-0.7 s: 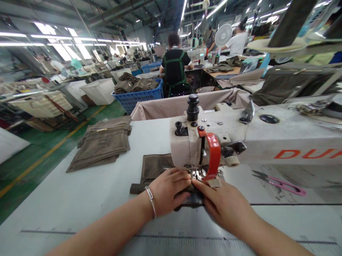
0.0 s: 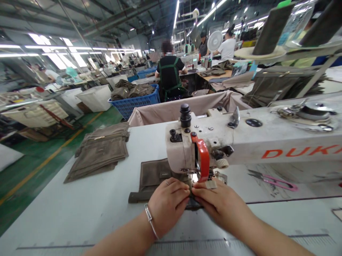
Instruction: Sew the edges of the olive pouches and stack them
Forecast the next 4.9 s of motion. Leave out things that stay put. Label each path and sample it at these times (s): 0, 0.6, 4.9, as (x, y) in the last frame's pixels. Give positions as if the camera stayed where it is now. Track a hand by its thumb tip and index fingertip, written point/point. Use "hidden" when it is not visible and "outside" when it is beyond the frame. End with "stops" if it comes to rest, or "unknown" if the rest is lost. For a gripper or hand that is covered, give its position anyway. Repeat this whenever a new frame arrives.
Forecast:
olive fabric pouch: (158, 182) (158, 173) hidden
olive fabric pouch: (100, 156) (100, 156) (133, 208)
left hand: (191, 196)/(194, 194) (188, 179)/(191, 183) (136, 214)/(140, 209)
right hand: (199, 197)/(191, 193) (199, 184)/(191, 182) (169, 244)/(161, 222)

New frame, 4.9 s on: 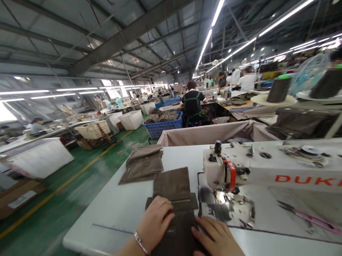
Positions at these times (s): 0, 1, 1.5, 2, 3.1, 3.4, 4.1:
olive fabric pouch: (174, 210) (200, 247) (179, 244) (197, 207) (195, 204) (194, 202) (195, 201)
left hand: (173, 217)/(176, 215) (196, 230)/(194, 225) (199, 230)/(195, 228) (209, 186)/(211, 184) (212, 208)/(222, 200) (213, 209)/(222, 201) (215, 217)/(226, 212)
right hand: (201, 254)/(194, 231) (218, 238)/(220, 242) unknown

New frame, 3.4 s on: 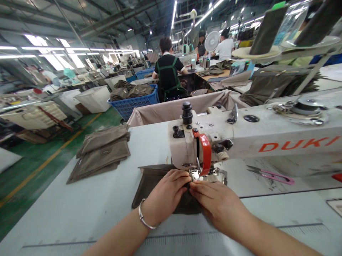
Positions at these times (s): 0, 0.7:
left hand: (186, 189)/(195, 179) (186, 200)/(199, 191)
right hand: (201, 200)/(189, 192) (206, 215)/(199, 213)

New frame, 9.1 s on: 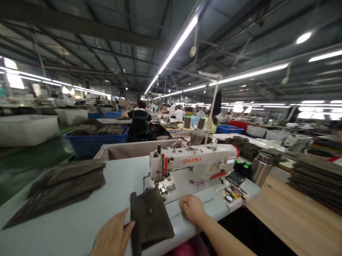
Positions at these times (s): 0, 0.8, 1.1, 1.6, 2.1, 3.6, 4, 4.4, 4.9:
olive fabric pouch: (150, 217) (149, 220) (147, 215) (150, 219) (150, 219) (147, 211) (148, 203) (146, 194) (141, 184)
left hand: (127, 229)/(133, 219) (166, 244)/(172, 235) (154, 233)/(160, 229) (167, 231)/(169, 231) (166, 235)/(170, 232) (166, 218)/(167, 206) (163, 210)/(166, 212) (160, 202)/(164, 202) (158, 188)/(161, 190)
right hand: (179, 202)/(182, 200) (184, 210)/(184, 215) (172, 238)/(168, 232) (174, 234)/(169, 239) (177, 234)/(171, 236) unknown

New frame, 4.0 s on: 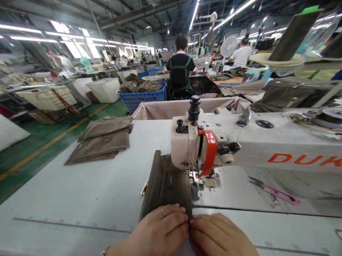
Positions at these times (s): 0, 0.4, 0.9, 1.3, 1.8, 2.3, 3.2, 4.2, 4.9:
olive fabric pouch: (169, 192) (168, 177) (164, 160) (163, 155) (161, 153) (156, 201) (158, 209) (156, 176) (157, 171)
left hand: (185, 231)/(192, 230) (185, 206)/(192, 207) (185, 180)/(189, 181) (182, 174)/(186, 175) (180, 175)/(183, 173) (181, 232)/(191, 207) (196, 241)/(194, 219) (187, 197)/(191, 186) (186, 186)/(188, 183)
right hand: (201, 238)/(191, 236) (196, 212)/(188, 211) (198, 193)/(189, 183) (197, 190)/(189, 183) (198, 192)/(190, 188) (199, 208)/(192, 210) (204, 209)/(192, 209) (203, 197)/(189, 182) (199, 190)/(197, 190)

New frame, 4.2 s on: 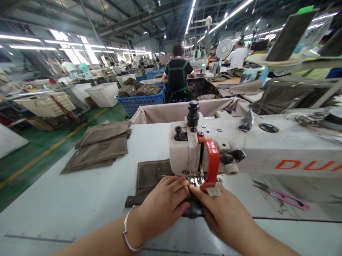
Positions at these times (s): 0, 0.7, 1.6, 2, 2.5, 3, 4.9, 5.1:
olive fabric pouch: (156, 183) (158, 178) (157, 178) (157, 172) (157, 171) (157, 171) hidden hidden
olive fabric pouch: (97, 153) (97, 153) (97, 153) (97, 153) (97, 153) (97, 153) (83, 131) (29, 184)
left hand: (190, 205)/(193, 193) (188, 194)/(190, 191) (188, 196)/(193, 196) (188, 184)/(192, 187) (187, 183)/(191, 186) (187, 184)/(191, 186) (73, 128)/(79, 125) outside/(9, 153)
right hand: (207, 204)/(191, 188) (202, 198)/(200, 198) (200, 198)/(191, 195) (200, 192)/(194, 188) (200, 190)/(193, 187) (200, 189)/(193, 187) unknown

